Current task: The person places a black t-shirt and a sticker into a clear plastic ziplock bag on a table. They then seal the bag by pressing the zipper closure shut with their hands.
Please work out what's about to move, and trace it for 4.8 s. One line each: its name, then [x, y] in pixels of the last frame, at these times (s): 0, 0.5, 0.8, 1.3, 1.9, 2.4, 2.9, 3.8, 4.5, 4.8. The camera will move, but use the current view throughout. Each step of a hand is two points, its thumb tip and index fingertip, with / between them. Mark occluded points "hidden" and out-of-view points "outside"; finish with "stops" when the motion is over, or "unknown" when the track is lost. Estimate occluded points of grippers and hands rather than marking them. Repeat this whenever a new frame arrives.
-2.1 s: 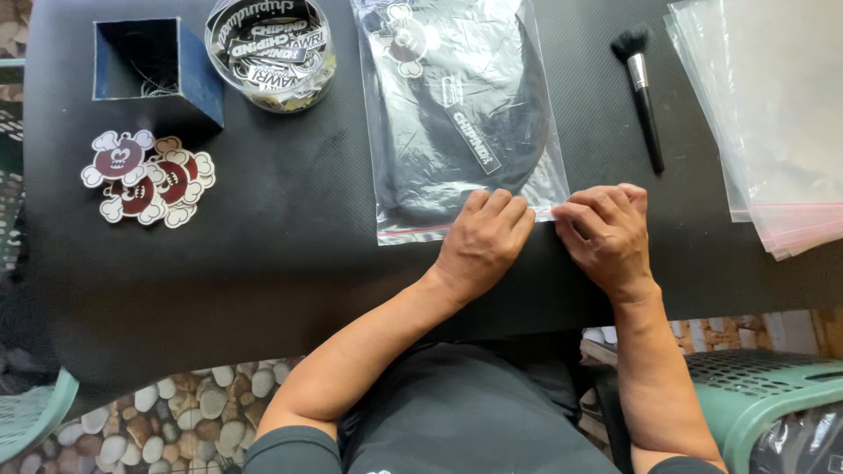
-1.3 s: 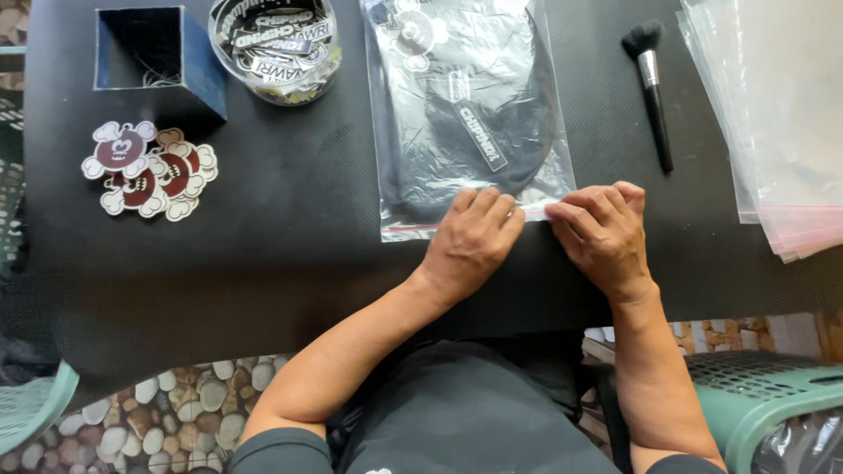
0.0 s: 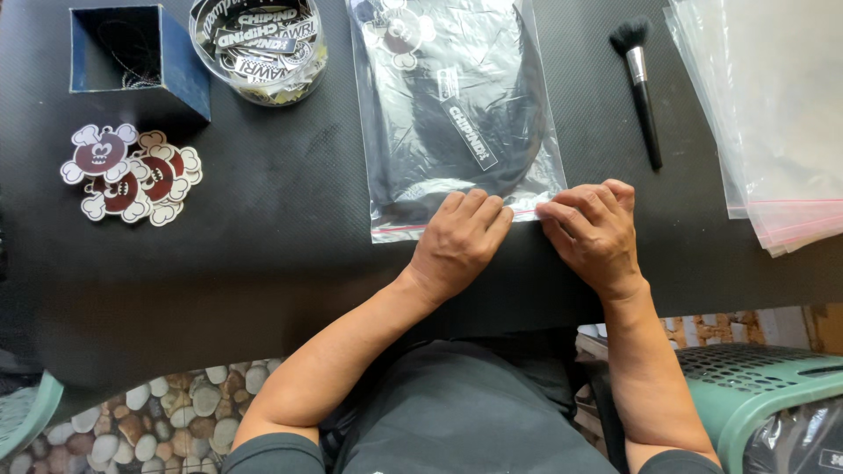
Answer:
left hand: [506, 211]/[503, 213] [505, 211]/[499, 218] [505, 211]/[499, 218] [502, 212]/[498, 220] [456, 243]/[444, 214] [384, 231]/[380, 256] [389, 232]/[387, 253] [382, 235]/[372, 254] [514, 229]/[521, 215] [545, 213]/[537, 222]
right hand: [543, 205]/[539, 206] [540, 205]/[536, 210] [539, 205]/[536, 209] [522, 210]/[522, 210] [565, 222]/[568, 198] [575, 203]/[581, 180] [565, 206]/[567, 196] [566, 202]/[583, 181] stops

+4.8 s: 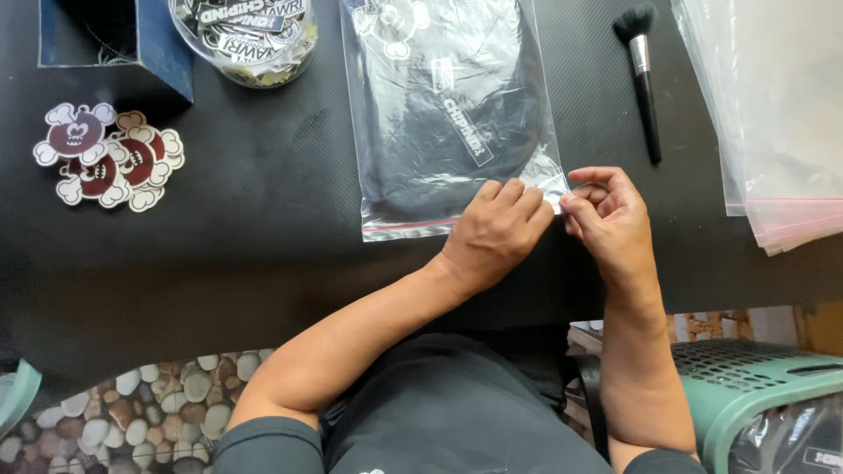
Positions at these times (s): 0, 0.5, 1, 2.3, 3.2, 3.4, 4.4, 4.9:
clear ziplock bag with black t-shirt: [448, 96] [447, 97] [457, 94] [503, 191] [442, 178] [446, 178] [455, 164] [468, 165]
left hand: [540, 207]/[532, 216] [541, 206]/[534, 215] [467, 89]/[444, 68] [415, 140]/[363, 157] [397, 33]/[393, 40] [393, 18]/[396, 25] [379, 13]/[385, 18] [381, 3]/outside
right hand: [565, 195]/[576, 176] [553, 200]/[564, 165] [560, 201]/[575, 168] [614, 71]/[624, 44] outside outside/[556, 1] [553, 16]/outside [556, 13]/outside

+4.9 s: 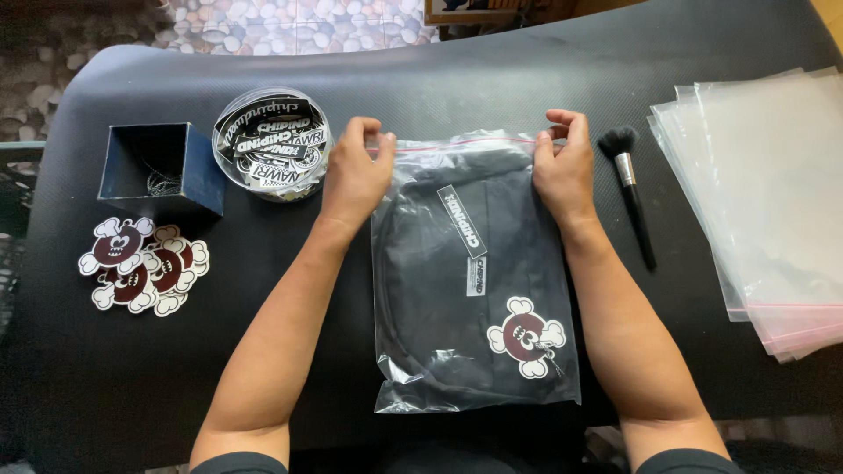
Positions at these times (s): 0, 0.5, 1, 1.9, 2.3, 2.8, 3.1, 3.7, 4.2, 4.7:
left hand: [390, 135]/[378, 126] [509, 138]/[499, 142] [500, 141]/[495, 139] [505, 141]/[504, 141] [503, 137]/[498, 135] [510, 135]/[503, 135] [506, 133]/[505, 138] stops
right hand: [546, 136]/[551, 115] [554, 133]/[560, 114] [540, 140]/[546, 143] [542, 133]/[540, 134] [541, 129]/[539, 132] [544, 127]/[541, 132] [550, 127]/[536, 126] [533, 132]/[534, 137] stops

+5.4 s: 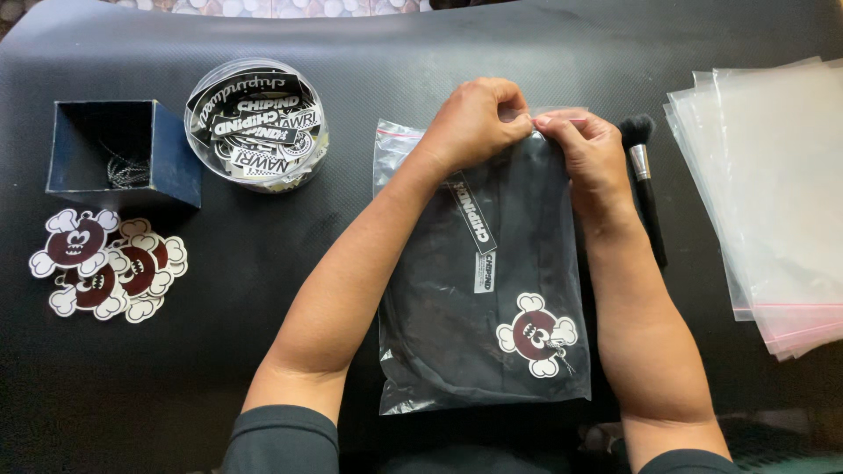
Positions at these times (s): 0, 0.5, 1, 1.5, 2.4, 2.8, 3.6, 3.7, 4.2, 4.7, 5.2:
left hand: [523, 123]/[521, 126] [520, 117]/[519, 123] [527, 118]/[519, 124] [495, 115]/[488, 125] [504, 115]/[498, 118] [504, 115]/[498, 118] [520, 115]/[511, 124] [520, 115]/[512, 123] [523, 114]/[515, 117] [525, 115]/[518, 119] [471, 91]/[422, 115]
right hand: [537, 122]/[540, 122] [566, 107]/[541, 118] [539, 117]/[538, 120] [538, 119]/[537, 120] [549, 113]/[548, 118] [552, 113]/[551, 114] [551, 112]/[550, 113] [549, 112]/[549, 113] [547, 113]/[547, 113] [543, 113]/[544, 115] [554, 113]/[553, 113]

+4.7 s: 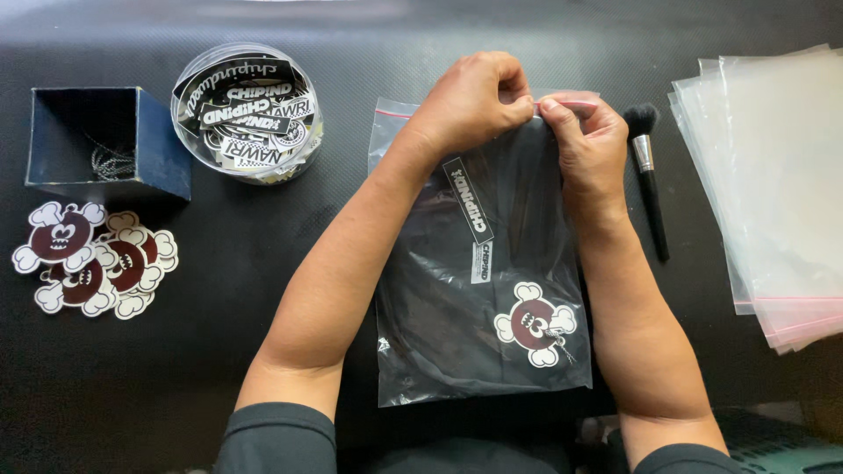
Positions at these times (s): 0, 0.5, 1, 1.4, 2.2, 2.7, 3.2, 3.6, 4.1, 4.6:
clear ziplock bag with black t-shirt: [481, 245] [482, 240] [476, 255] [472, 271] [474, 268] [474, 267] [474, 266] [481, 256] stops
left hand: [527, 104]/[519, 108] [471, 78]/[420, 104] [453, 113]/[419, 127] [446, 124]/[419, 129] [445, 123]/[414, 122] [382, 119]/[388, 128] [371, 123]/[384, 128] [380, 117]/[391, 118] [395, 119]/[390, 121] [392, 117]/[391, 124]
right hand: [546, 101]/[547, 104] [556, 102]/[556, 102] [529, 137]/[547, 107] [554, 115]/[564, 99] [508, 132]/[507, 120] [559, 124]/[550, 122] [570, 139]/[560, 126] [584, 130]/[579, 114] [583, 138]/[573, 124] [584, 140]/[573, 122]

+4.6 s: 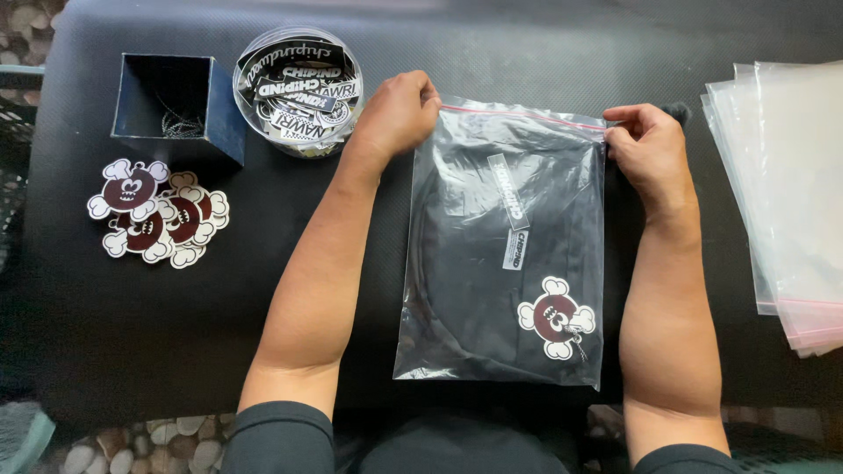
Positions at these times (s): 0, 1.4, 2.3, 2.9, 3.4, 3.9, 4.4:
left hand: [432, 102]/[430, 108] [443, 102]/[440, 109] [454, 99]/[444, 110] [452, 104]/[445, 111] stops
right hand: [615, 133]/[605, 116] [612, 133]/[602, 118] [611, 131]/[601, 116] [610, 129]/[601, 112] [611, 132]/[602, 114] [508, 101]/[503, 91] [474, 111]/[473, 109]

